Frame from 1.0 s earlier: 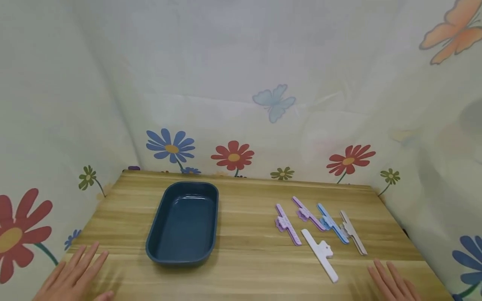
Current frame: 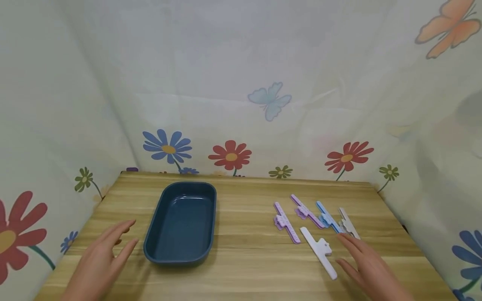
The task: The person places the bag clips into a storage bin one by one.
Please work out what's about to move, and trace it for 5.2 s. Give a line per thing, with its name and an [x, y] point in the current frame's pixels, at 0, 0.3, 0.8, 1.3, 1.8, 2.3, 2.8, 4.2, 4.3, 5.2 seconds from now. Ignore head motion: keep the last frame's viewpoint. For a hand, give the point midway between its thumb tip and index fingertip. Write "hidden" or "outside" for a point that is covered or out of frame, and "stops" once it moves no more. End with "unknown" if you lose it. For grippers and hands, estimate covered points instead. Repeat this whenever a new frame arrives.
purple bag clip: [285, 222] [285, 222] [285, 222] [285, 222] [285, 222] [282, 221] [282, 221] [281, 219] [282, 216] [283, 206]
left hand: [136, 228] [141, 216] [145, 209] [153, 208] [154, 210] stops
right hand: [328, 245] [318, 236] [297, 223] [283, 218] [276, 217] [272, 220] [272, 218] [272, 209] [273, 206] [275, 196]

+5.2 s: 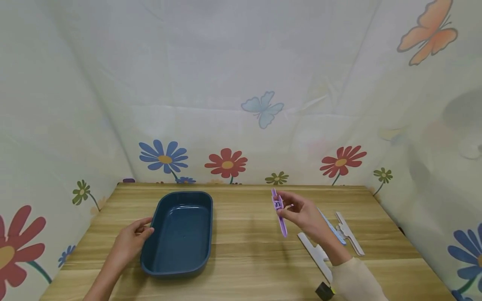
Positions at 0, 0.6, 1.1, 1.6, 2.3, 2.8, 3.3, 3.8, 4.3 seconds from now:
purple bag clip: [279, 211] [278, 208] [263, 207] [241, 206] [204, 207] [183, 207] [173, 203] [168, 204] [170, 214]
right hand: [271, 201] [269, 198] [254, 197] [233, 196] [197, 197] [178, 196] [167, 191] [163, 193] [163, 203]

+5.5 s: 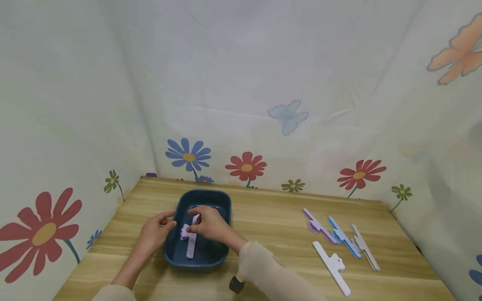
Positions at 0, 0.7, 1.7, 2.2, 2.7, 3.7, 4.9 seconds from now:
right hand: [185, 219] [185, 217] [184, 201] [196, 195] [224, 191] [284, 189] [321, 190]

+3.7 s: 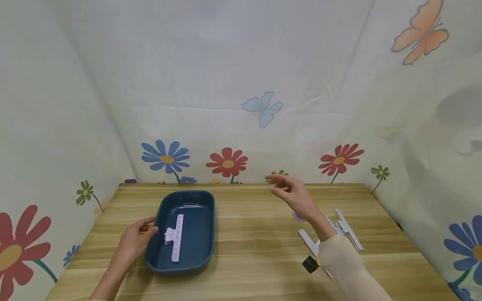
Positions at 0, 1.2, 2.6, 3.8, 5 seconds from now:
right hand: [265, 182] [301, 179] [293, 203] [292, 213] [294, 207]

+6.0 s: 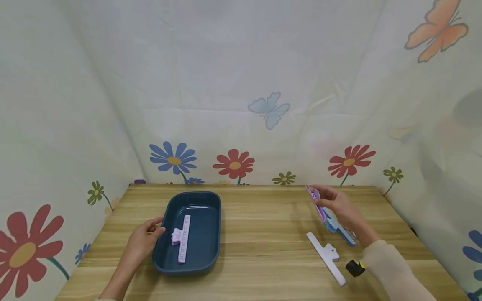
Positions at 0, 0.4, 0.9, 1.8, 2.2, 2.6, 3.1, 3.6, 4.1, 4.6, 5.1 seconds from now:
purple bag clip: [316, 201] [319, 194] [323, 191] [308, 191] [293, 191] [278, 192] [259, 194] [242, 195] [224, 197] [208, 203] [192, 202]
right hand: [308, 193] [311, 185] [313, 182] [299, 182] [284, 182] [269, 183] [251, 185] [234, 185] [218, 188] [202, 191] [188, 192]

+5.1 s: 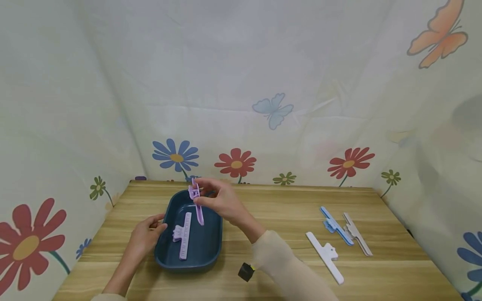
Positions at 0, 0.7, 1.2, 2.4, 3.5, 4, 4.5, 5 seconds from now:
purple bag clip: [197, 200] [190, 197] [190, 203] [191, 227] [189, 235] stops
right hand: [192, 190] [185, 184] [185, 190] [183, 218] [181, 222] [179, 217] [177, 203] [176, 196]

